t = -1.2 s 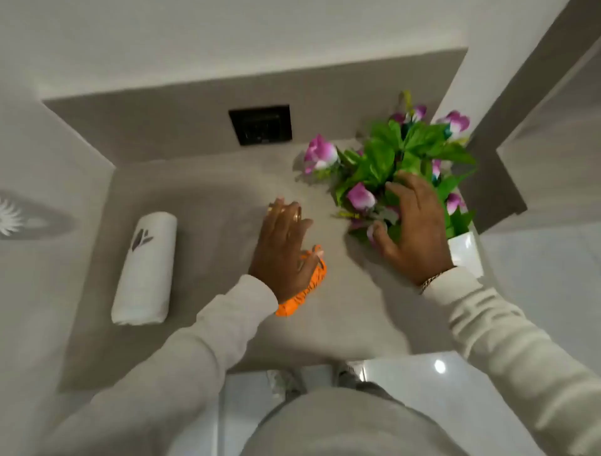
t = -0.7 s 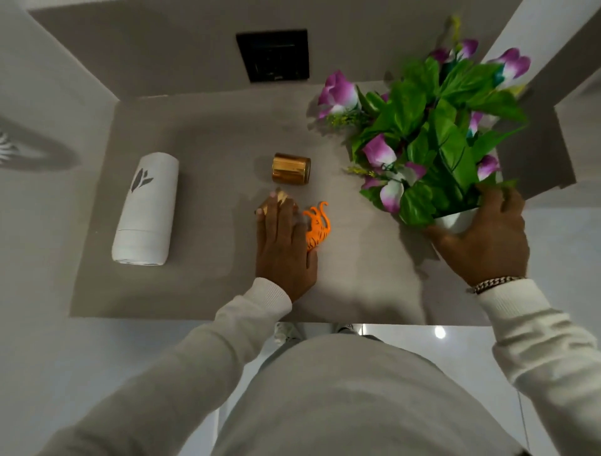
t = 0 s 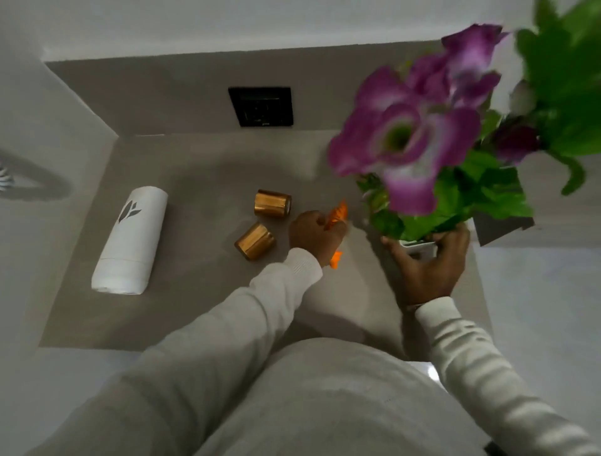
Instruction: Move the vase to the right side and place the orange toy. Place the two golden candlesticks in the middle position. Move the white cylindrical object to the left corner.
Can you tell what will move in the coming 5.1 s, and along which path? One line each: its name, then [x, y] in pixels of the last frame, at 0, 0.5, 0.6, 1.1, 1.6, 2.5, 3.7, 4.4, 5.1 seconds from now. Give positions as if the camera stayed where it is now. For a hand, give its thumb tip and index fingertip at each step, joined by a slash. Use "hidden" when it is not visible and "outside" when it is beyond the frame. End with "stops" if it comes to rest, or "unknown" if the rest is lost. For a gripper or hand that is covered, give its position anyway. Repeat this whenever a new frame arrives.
white vase with purple flowers: [434, 183] [449, 155] [449, 127] [444, 79] [434, 79] stops
orange toy tiger: [336, 233] [335, 206] [338, 187] [337, 158] stops
golden candle holder: [272, 203] [272, 203] [272, 203] [269, 204] [267, 204] [287, 169] [289, 142] stops
golden candle holder: [254, 242] [254, 242] [254, 242] [254, 242] [259, 238] [230, 167] [238, 143] stops
white cylindrical air freshener: [131, 241] [131, 241] [131, 241] [131, 241] [131, 241] [131, 241] [72, 183] [93, 144] [82, 108]
left hand: [343, 223]/[329, 237] [336, 208]/[336, 211] [344, 190]/[342, 196] [319, 156]/[306, 148] [268, 249]/[261, 234] [248, 180]/[230, 159] [113, 174]/[47, 160] [142, 169]/[103, 168] [136, 161]/[116, 151]
right hand: [385, 239]/[425, 239] [399, 207]/[441, 197] [398, 188]/[446, 176] [406, 150]/[475, 132] [258, 212]/[269, 198] [269, 177]/[289, 159] [174, 234]/[179, 199] [166, 217]/[171, 184] [176, 208]/[184, 182]

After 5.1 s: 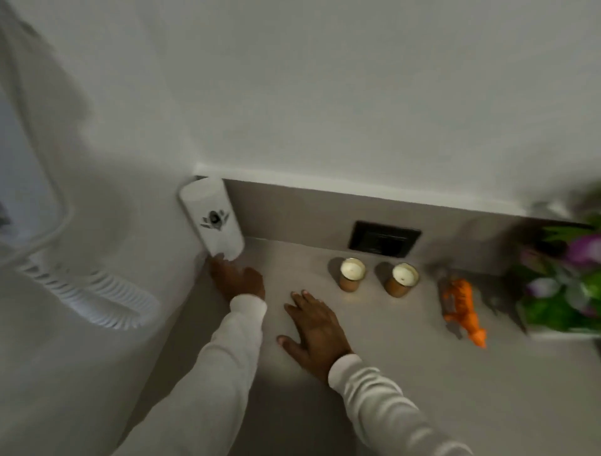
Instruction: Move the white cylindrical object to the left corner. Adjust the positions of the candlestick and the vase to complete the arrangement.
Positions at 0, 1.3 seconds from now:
left hand: [244, 271]/[226, 257] [367, 293]/[357, 265]
right hand: [280, 335]/[287, 300] [433, 322]/[457, 314]

